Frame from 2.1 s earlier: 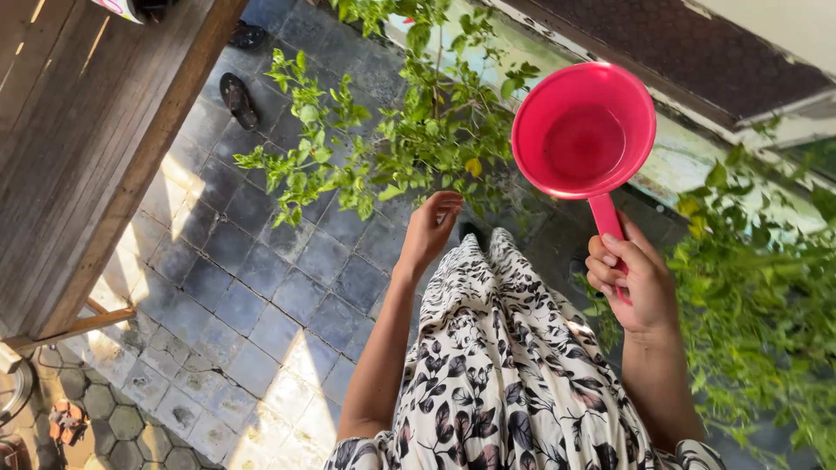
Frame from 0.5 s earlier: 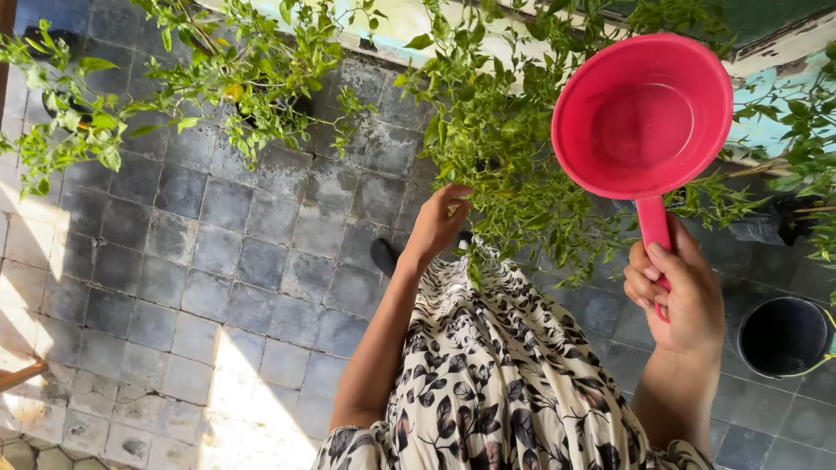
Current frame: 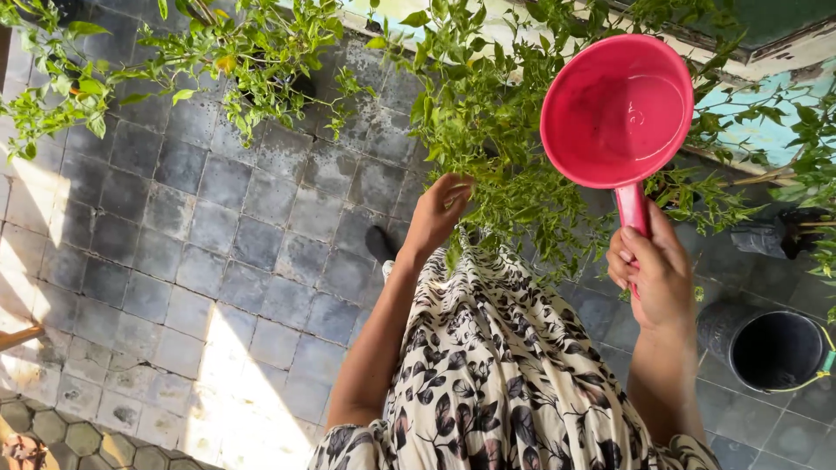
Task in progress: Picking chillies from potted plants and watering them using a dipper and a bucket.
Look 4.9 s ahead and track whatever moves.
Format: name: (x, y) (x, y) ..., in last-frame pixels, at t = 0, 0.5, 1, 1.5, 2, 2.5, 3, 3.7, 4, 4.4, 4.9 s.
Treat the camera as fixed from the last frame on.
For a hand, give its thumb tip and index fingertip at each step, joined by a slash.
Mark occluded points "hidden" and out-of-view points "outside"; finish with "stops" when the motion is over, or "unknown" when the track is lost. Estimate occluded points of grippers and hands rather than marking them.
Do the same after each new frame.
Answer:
pink plastic dipper: (618, 123) (616, 112) (611, 112) (611, 112) (607, 107) (627, 92) (627, 112) (699, 143) (713, 143) (725, 137) (715, 139)
left hand: (465, 196)/(468, 180) (464, 195)/(467, 169) (465, 195)/(465, 169) (462, 195)/(463, 169) (460, 196)/(462, 174) (460, 198)/(460, 179) (462, 193)/(471, 173) (501, 185)/(514, 170) (512, 192)/(529, 174) (522, 206)/(530, 188) (565, 239)/(573, 205)
right hand: (627, 231)/(624, 197) (617, 219)/(620, 182) (614, 216)/(614, 179) (614, 218)/(615, 179) (616, 211)/(613, 178) (643, 200)/(635, 167) (642, 225)/(631, 195) (697, 262)/(684, 227) (705, 263)/(696, 230) (712, 256)/(704, 229) (697, 265)/(696, 218)

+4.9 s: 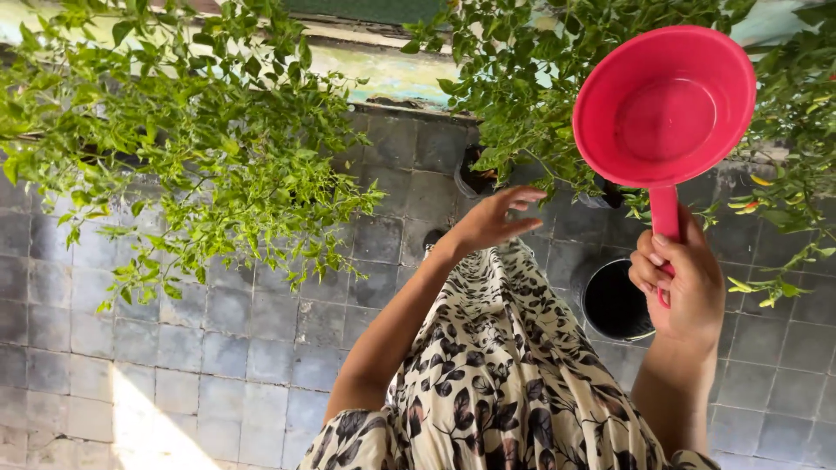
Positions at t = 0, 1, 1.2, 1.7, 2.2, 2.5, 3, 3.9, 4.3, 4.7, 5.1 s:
pink plastic dipper: (664, 117) (588, 117) (584, 118) (578, 124) (581, 123) (582, 123) (577, 119) (576, 123) (567, 131) (562, 128) (565, 122)
left hand: (540, 226)/(545, 193) (511, 165)/(516, 135) (510, 161)/(515, 132) (497, 157)/(500, 129) (497, 155)/(500, 128) (496, 153)/(500, 127) (492, 152)/(496, 125) (479, 148)/(481, 122) (485, 152)/(489, 127) (482, 152)/(488, 129) (476, 152)/(480, 128)
right hand: (661, 237)/(656, 194) (613, 219)/(609, 175) (607, 212)/(601, 179) (595, 217)/(597, 177) (602, 215)/(598, 179) (608, 214)/(600, 179) (599, 209)/(599, 169) (612, 215)/(604, 176) (598, 218)/(596, 180) (587, 215)/(587, 176) (607, 207)/(590, 173)

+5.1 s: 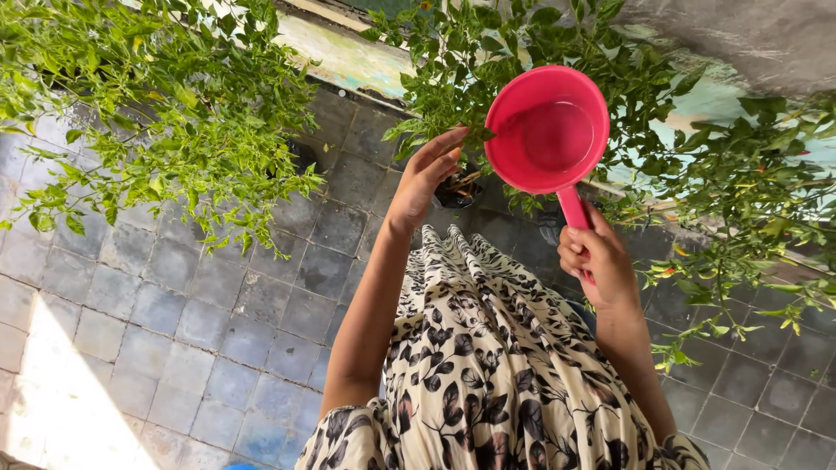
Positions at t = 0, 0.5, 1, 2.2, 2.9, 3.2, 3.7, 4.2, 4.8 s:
pink plastic dipper: (547, 140) (582, 140) (631, 166) (791, 229) (751, 210) (750, 215) (746, 217) (752, 215) (757, 217)
left hand: (455, 152)/(463, 130) (466, 186)/(472, 159) (501, 203)/(511, 180) (606, 259)/(612, 238) (636, 324)/(630, 267) (643, 329)/(636, 271) (647, 328)/(637, 271) (646, 324)/(639, 269) (643, 321)/(636, 267)
right hand: (573, 232)/(562, 195) (613, 243)/(599, 203) (635, 277)/(627, 236) (762, 325)/(759, 294) (724, 304)/(728, 282) (720, 306)/(726, 281) (714, 305)/(728, 278) (733, 307)/(739, 275) (719, 302)/(737, 277)

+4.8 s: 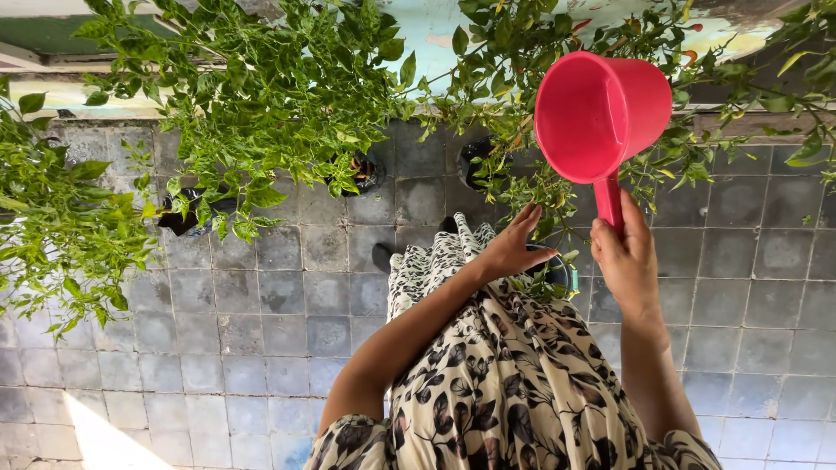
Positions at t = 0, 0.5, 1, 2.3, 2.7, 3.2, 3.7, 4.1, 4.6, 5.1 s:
pink plastic dipper: (602, 127) (598, 128) (602, 128) (500, 102) (403, 85) (381, 97) (387, 91) (384, 100) (391, 95) (399, 90)
left hand: (555, 256)/(537, 205) (553, 254)/(536, 205) (552, 250)/(535, 204) (421, 221)/(414, 198) (308, 199)/(296, 176) (339, 187)/(307, 150) (339, 177)/(304, 135) (343, 179)/(308, 136) (343, 177)/(310, 133) (344, 173)/(312, 131)
right hand: (597, 222)/(607, 190) (603, 222)/(601, 193) (598, 224)/(604, 192) (555, 200)/(540, 176) (472, 170)/(449, 144) (434, 179)/(420, 149) (434, 178)/(432, 137) (435, 182)/(425, 154) (436, 181)/(429, 146) (441, 176)/(439, 136)

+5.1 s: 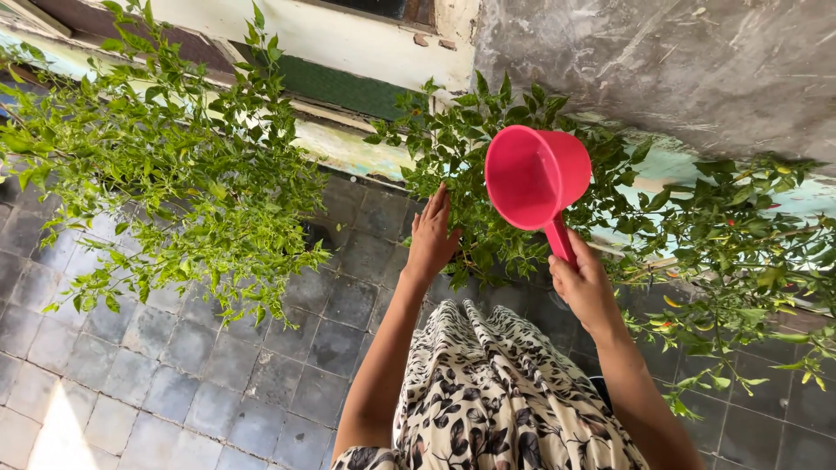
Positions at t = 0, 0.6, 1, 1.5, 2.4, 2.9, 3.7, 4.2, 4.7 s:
pink plastic dipper: (538, 184) (540, 176) (539, 173) (533, 175) (467, 180) (449, 187) (451, 180) stops
left hand: (458, 230)/(447, 190) (463, 225)/(450, 183) (462, 231)/(455, 191) (434, 235)/(430, 210) (373, 255)/(367, 234) (375, 252)/(358, 227) (397, 234)/(378, 196) stops
right hand: (551, 260)/(556, 228) (561, 252)/(561, 220) (585, 245)/(569, 219) (588, 258)/(566, 228) (524, 253)/(502, 232) (508, 260)/(487, 232) (511, 258)/(492, 226) (510, 258)/(499, 225) (504, 259)/(493, 220)

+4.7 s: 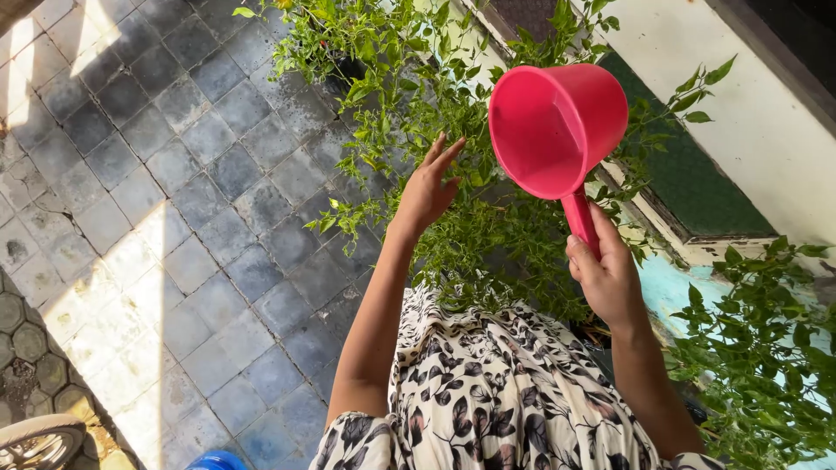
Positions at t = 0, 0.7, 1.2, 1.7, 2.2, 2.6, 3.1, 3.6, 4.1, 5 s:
pink plastic dipper: (558, 138) (558, 137) (557, 132) (557, 132) (555, 130) (552, 135) (541, 129) (540, 110) (520, 126) (516, 134)
left hand: (455, 181)/(462, 137) (454, 183)/(459, 139) (455, 183)/(459, 141) (453, 183)/(459, 141) (455, 182)/(460, 149) (456, 190)/(463, 160) (446, 207)/(452, 177) (417, 201)/(424, 189) (411, 209)/(414, 198) (394, 215)/(395, 199)
right hand: (570, 240)/(575, 198) (580, 235)/(576, 198) (572, 232)/(573, 193) (578, 231)/(576, 193) (571, 228)/(570, 190) (590, 232)/(572, 205) (585, 236)/(563, 199) (565, 224)/(552, 186) (556, 225)/(539, 199) (548, 231)/(531, 205)

